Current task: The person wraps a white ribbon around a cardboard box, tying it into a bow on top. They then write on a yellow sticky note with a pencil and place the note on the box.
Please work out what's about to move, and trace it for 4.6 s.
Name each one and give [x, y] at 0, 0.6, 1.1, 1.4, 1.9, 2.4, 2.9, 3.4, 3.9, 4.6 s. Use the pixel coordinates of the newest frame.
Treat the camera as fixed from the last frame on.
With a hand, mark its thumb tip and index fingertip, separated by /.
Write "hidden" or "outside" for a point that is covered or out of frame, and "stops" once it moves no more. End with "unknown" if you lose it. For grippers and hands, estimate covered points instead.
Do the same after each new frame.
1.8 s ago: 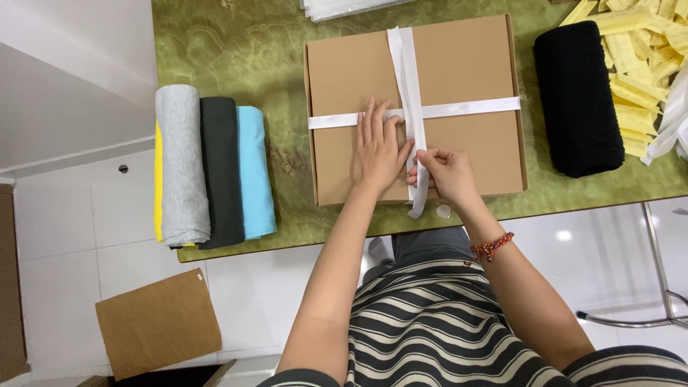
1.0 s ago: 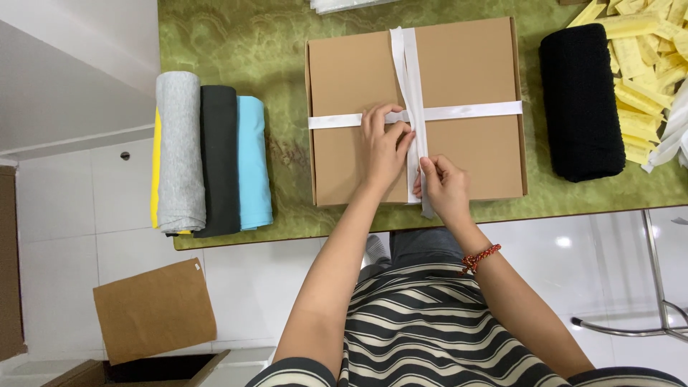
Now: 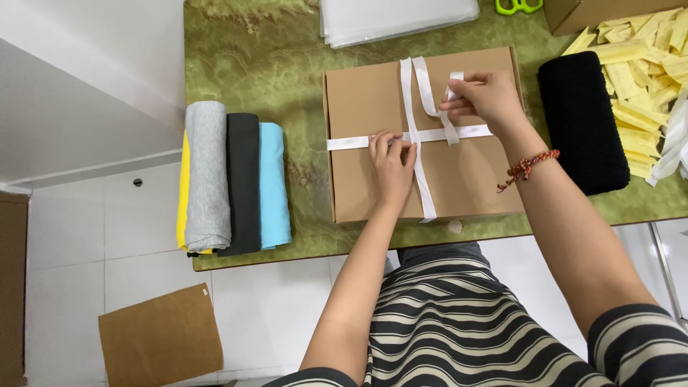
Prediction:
left hand: [414, 143]/[409, 149] [409, 143]/[405, 149] [435, 163]/[427, 151] [427, 153]/[419, 155] [425, 193]/[419, 167] [422, 198]/[419, 172] [423, 188]/[415, 156] [421, 164]/[403, 145] [412, 186]/[403, 183] [420, 165]/[406, 163]
right hand: [448, 81]/[449, 92] [427, 58]/[428, 65] [426, 101]/[429, 105] [446, 144]/[453, 123] [436, 165]/[433, 163] [443, 192]/[438, 189] [459, 200]/[446, 208] [451, 164]/[445, 159] [425, 141]/[416, 142] [433, 186]/[418, 182]

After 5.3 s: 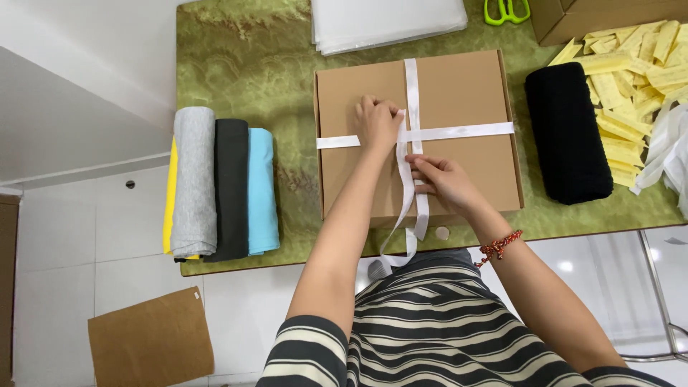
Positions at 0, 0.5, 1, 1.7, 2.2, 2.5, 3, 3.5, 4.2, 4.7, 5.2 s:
flat brown cardboard box: [416, 135] [416, 135] [416, 135] [416, 135] [416, 135] [416, 135] [416, 135] [416, 135] [419, 170] [413, 183] [410, 170]
white ribbon: [413, 135] [409, 132] [410, 130] [410, 133] [413, 133] [413, 133] [414, 130] [415, 134] [416, 169] [413, 184] [409, 174]
left hand: [400, 114]/[396, 112] [414, 81]/[396, 58] [405, 88]/[400, 98] [423, 149]/[412, 149] [423, 149]/[420, 150] [439, 156]/[429, 156] [428, 138]/[433, 150] [424, 146]/[422, 158] [402, 174]/[400, 183] [398, 191]/[397, 193] [394, 180]/[416, 169]
right hand: [415, 161]/[407, 159] [409, 73]/[406, 80] [401, 95]/[396, 97] [397, 99]/[418, 109] [400, 98]/[409, 108] [399, 97]/[404, 108] [404, 90]/[405, 101] [408, 85]/[406, 95] [432, 130]/[430, 142] [420, 144]/[417, 156] [408, 129]/[408, 144]

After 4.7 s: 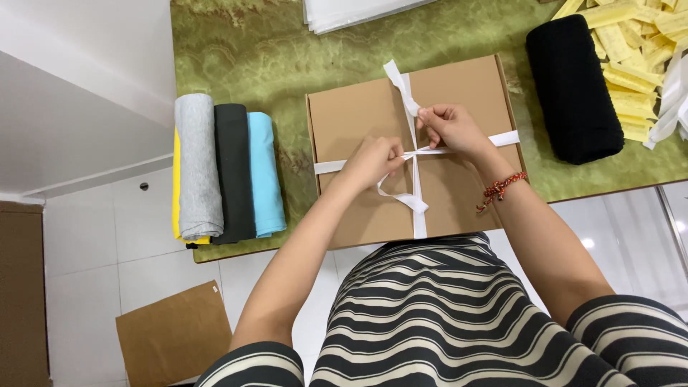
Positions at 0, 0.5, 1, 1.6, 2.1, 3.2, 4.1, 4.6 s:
flat brown cardboard box: [416, 153] [412, 141] [411, 141] [410, 144] [406, 158] [391, 162] [393, 177] [393, 177]
white ribbon: [415, 153] [411, 145] [417, 145] [414, 146] [406, 161] [390, 159] [394, 180] [395, 180]
left hand: [401, 161]/[400, 164] [396, 153]/[419, 140] [409, 149]/[414, 148] [409, 151]/[415, 151] [389, 169]/[407, 160] [385, 136]/[389, 144] [396, 172]/[401, 164] [405, 178]/[408, 165]
right hand: [420, 111]/[418, 124] [407, 97]/[408, 113] [481, 151]/[482, 170] [435, 163]/[442, 154] [458, 174]/[454, 187] [404, 121]/[413, 145] [401, 177]/[388, 175] [401, 180]/[386, 176]

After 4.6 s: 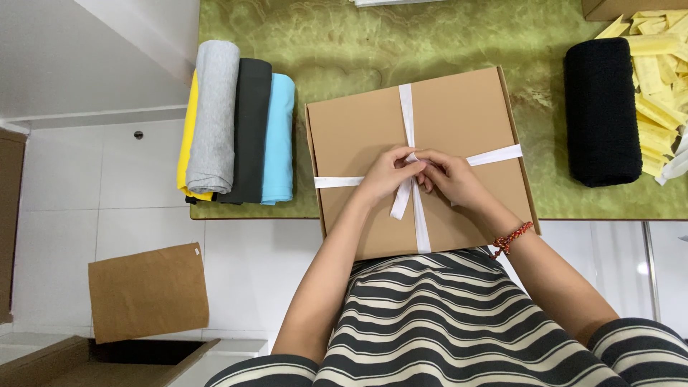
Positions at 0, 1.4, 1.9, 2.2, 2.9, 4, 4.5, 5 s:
left hand: [426, 165]/[430, 153] [423, 166]/[431, 163] [410, 174]/[425, 172] [415, 170]/[426, 163] [410, 171]/[416, 168] [406, 157]/[392, 117] [406, 164]/[399, 128] [396, 163]/[389, 142]
right hand: [422, 167]/[407, 159] [429, 166]/[428, 160] [430, 160]/[429, 154] [439, 151]/[428, 148] [435, 156]/[434, 157] [429, 181]/[442, 167] [446, 150]/[445, 143] [458, 157]/[450, 134]

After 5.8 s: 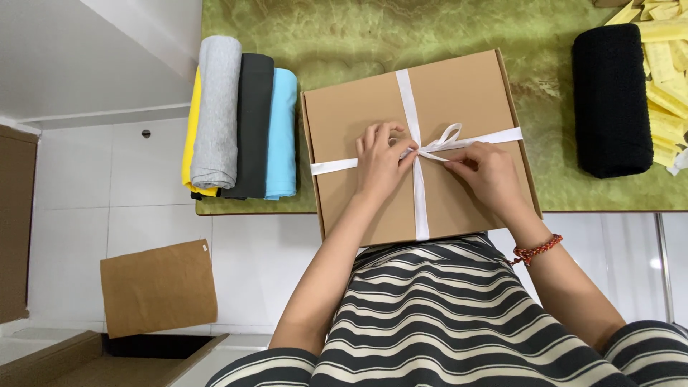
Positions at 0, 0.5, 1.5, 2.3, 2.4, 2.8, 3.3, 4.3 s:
flat brown cardboard box: [417, 149] [417, 149] [417, 149] [417, 149] [417, 149] [417, 149] [417, 149] [424, 128]
white ribbon: [418, 151] [419, 150] [414, 151] [416, 152] [417, 152] [419, 156] [419, 155] [433, 110]
left hand: [414, 153]/[411, 151] [404, 162]/[396, 151] [383, 190]/[379, 192] [403, 145]/[406, 144] [401, 145]/[403, 145] [388, 155]/[385, 143] [386, 154]/[383, 139] [351, 135]/[338, 124]
right hand: [449, 167]/[451, 162] [435, 156]/[437, 148] [416, 152]/[418, 147] [429, 136]/[432, 136] [436, 133]/[435, 136] [456, 136]/[452, 139] [460, 134]/[455, 136] [493, 116]/[506, 101]

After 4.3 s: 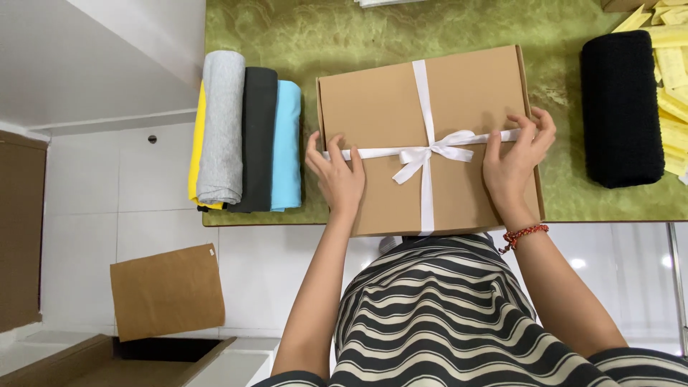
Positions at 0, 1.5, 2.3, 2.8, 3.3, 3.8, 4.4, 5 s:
flat brown cardboard box: [428, 143] [438, 118] [428, 122] stops
yellow sticky note: hidden hidden outside outside outside outside [686, 136] [540, 144]
left hand: [354, 151]/[341, 140] [364, 124]/[347, 106] [590, 133]/[599, 121] [651, 155]/[651, 155] outside/[683, 126] outside [681, 122]/outside [526, 141]/[535, 126]
right hand: [497, 131]/[511, 118] [451, 208]/[461, 166] [658, 179]/[677, 165] outside outside outside outside [572, 142]/[572, 133]

